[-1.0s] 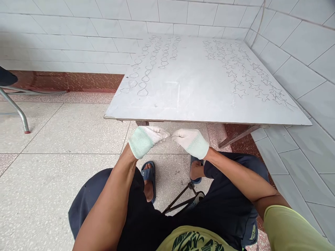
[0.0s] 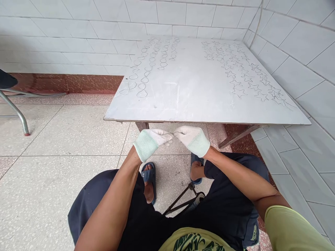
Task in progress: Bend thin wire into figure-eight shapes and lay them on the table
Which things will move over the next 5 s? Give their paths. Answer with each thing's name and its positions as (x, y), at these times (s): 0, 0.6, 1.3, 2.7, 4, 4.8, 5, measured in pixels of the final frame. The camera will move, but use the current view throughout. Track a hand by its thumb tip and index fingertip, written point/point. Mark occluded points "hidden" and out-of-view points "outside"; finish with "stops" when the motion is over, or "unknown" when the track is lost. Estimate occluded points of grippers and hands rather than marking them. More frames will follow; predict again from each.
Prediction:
thin bent wire: (173, 130) (173, 132) (172, 135) (174, 131) (172, 125) (169, 124) (169, 124)
left hand: (174, 137)/(170, 139) (171, 133)/(170, 130) unknown
right hand: (176, 132)/(172, 136) (175, 133)/(175, 140) (178, 135)/(171, 139) (177, 132)/(179, 139) (177, 127)/(174, 133) (176, 129)/(172, 133) (173, 131)/(174, 140)

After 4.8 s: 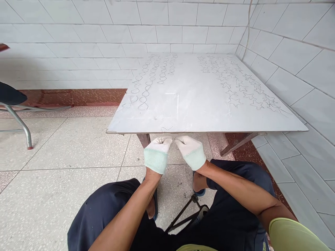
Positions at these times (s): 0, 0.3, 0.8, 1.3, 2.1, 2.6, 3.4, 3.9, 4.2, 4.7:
thin bent wire: (170, 135) (169, 135) (169, 135) (168, 138) (169, 139) (175, 140) (174, 142) (171, 136) (169, 137) (167, 135)
left hand: (171, 138)/(170, 143) (171, 138)/(171, 142) (170, 137)/(169, 141) (171, 145)/(167, 146) (173, 145)/(171, 145) (177, 147)/(174, 149) (174, 151)/(176, 151) (176, 143)/(172, 149) (175, 143)/(171, 148) (173, 142)/(166, 147)
right hand: (176, 139)/(173, 144) (173, 142)/(174, 150) (177, 138)/(170, 136) (177, 142)/(169, 139) (178, 137)/(182, 145) (179, 132)/(178, 138) (174, 138)/(178, 146) (174, 147)/(171, 154) (174, 147)/(175, 155) (173, 144)/(168, 144)

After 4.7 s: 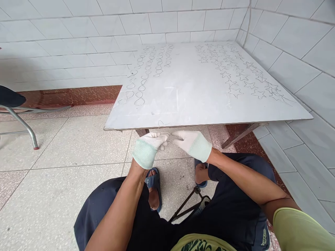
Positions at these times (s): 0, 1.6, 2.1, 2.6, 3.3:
thin bent wire: (165, 130) (169, 137) (170, 137) (171, 139) (171, 140)
right hand: (172, 138)/(167, 138) (179, 141)/(183, 149) (177, 140)/(180, 146) (180, 141)/(183, 149) (175, 139)/(182, 149)

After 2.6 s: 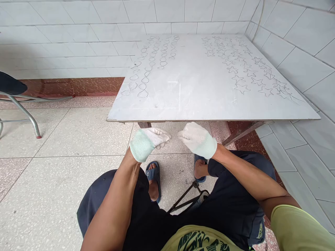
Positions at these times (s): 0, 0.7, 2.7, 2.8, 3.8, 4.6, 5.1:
thin bent wire: (173, 133) (173, 134) (175, 133) (175, 133) (173, 128) (175, 128) (172, 127)
left hand: (172, 139)/(169, 140) (173, 141)/(169, 143) (174, 141)/(172, 142) (175, 141)/(172, 142) (168, 127)/(170, 130) (173, 128)/(173, 132) (169, 125)/(169, 126)
right hand: (181, 135)/(185, 143) (177, 133)/(184, 143) (180, 137)/(173, 130) (181, 132)/(174, 124) (181, 129)/(180, 134) (177, 129)/(181, 135) (173, 135)/(179, 138)

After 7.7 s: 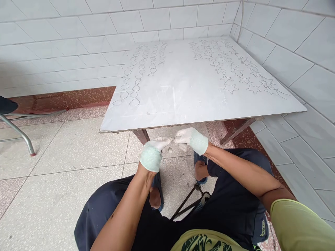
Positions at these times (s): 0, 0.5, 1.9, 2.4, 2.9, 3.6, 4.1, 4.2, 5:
thin bent wire: (172, 139) (171, 142) (168, 134) (168, 134) (170, 135) (173, 135) (173, 134) (173, 133) (168, 132)
left hand: (176, 139)/(166, 149) (174, 141)/(171, 146) (163, 131)/(166, 135) (163, 131)/(167, 135) (170, 135)/(167, 141) (172, 137)/(170, 140) (172, 135)/(170, 139) (171, 134)/(169, 137) (162, 131)/(163, 134)
right hand: (173, 142)/(179, 145) (176, 140)/(183, 144) (173, 134)/(178, 139) (175, 133)/(175, 137) (174, 129)/(175, 137) (177, 132)/(176, 138) (175, 126)/(175, 135) (176, 125)/(174, 134) (175, 135)/(172, 136)

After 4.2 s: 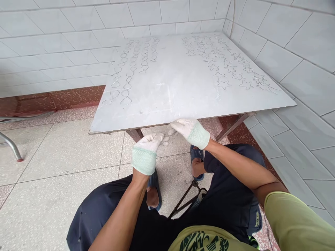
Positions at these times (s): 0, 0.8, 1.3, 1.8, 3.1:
thin bent wire: (167, 132) (162, 131) (163, 133) (163, 133) (160, 130)
left hand: (164, 133)/(163, 136) (155, 130)/(157, 133) (162, 133)/(160, 137) (160, 133)/(160, 135) (151, 129)/(155, 126)
right hand: (170, 124)/(169, 133) (169, 134)/(166, 135) (170, 134)/(170, 142) (168, 135)/(168, 140) (164, 136)/(170, 145)

